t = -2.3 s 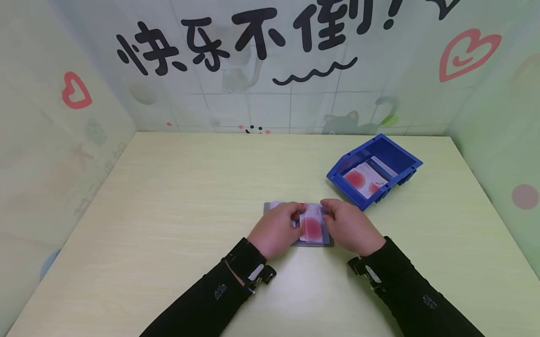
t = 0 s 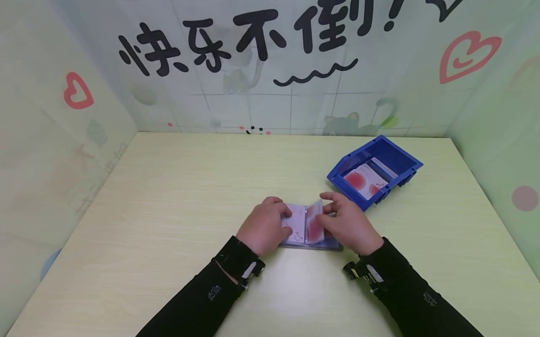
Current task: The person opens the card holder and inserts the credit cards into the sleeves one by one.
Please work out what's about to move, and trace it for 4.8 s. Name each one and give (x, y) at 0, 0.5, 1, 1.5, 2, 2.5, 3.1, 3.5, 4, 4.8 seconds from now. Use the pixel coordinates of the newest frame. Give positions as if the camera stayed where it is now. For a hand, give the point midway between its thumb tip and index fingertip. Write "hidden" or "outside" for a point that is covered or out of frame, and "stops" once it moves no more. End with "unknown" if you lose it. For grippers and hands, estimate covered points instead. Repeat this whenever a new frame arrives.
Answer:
pink and white card: (315, 224) (298, 223) (296, 223) (296, 225) hidden hidden hidden hidden hidden hidden
white card with red circles: (364, 182) (364, 182) (364, 182) (364, 182) (364, 182) (354, 177) (353, 176) (353, 175) (359, 171) (318, 217)
left hand: (286, 220) (286, 218) (282, 208) (285, 211) (285, 217) stops
right hand: (312, 204) (301, 211) (297, 218) (297, 220) (345, 176) (354, 181) (355, 177) (356, 175) (358, 169) (317, 201)

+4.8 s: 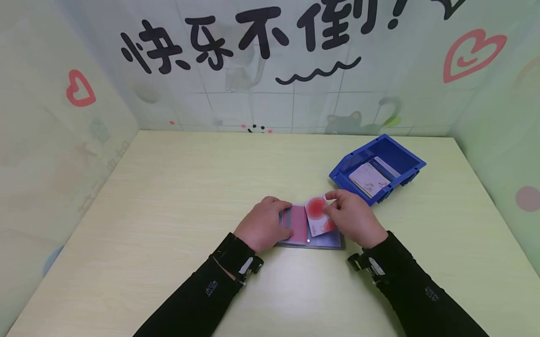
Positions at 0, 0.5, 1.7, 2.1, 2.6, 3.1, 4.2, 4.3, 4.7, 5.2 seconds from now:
gray card holder: (310, 227) (309, 227) (308, 228) (308, 227) (308, 227) (307, 227) (298, 225) (297, 225) (300, 226) (305, 226)
white card with red circles: (320, 216) (318, 219) (303, 222) (299, 223) (295, 224) (293, 224) (290, 222) (290, 222) hidden hidden
left hand: (288, 216) (288, 216) (289, 216) (289, 216) (288, 216) (287, 216) (280, 194) (280, 193) (286, 196) (290, 199)
right hand: (319, 201) (316, 205) (307, 215) (302, 220) (298, 223) (298, 222) (293, 225) (292, 224) (290, 219) (291, 219)

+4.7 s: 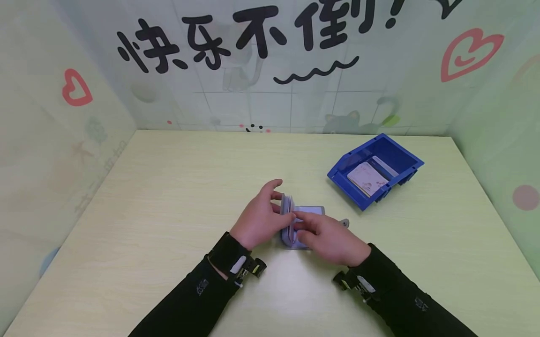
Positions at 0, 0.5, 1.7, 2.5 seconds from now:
gray card holder: (299, 226) (304, 226) (311, 225) hidden
left hand: (284, 196) (288, 199) (301, 222) unknown
right hand: (289, 219) (290, 219) (329, 217) unknown

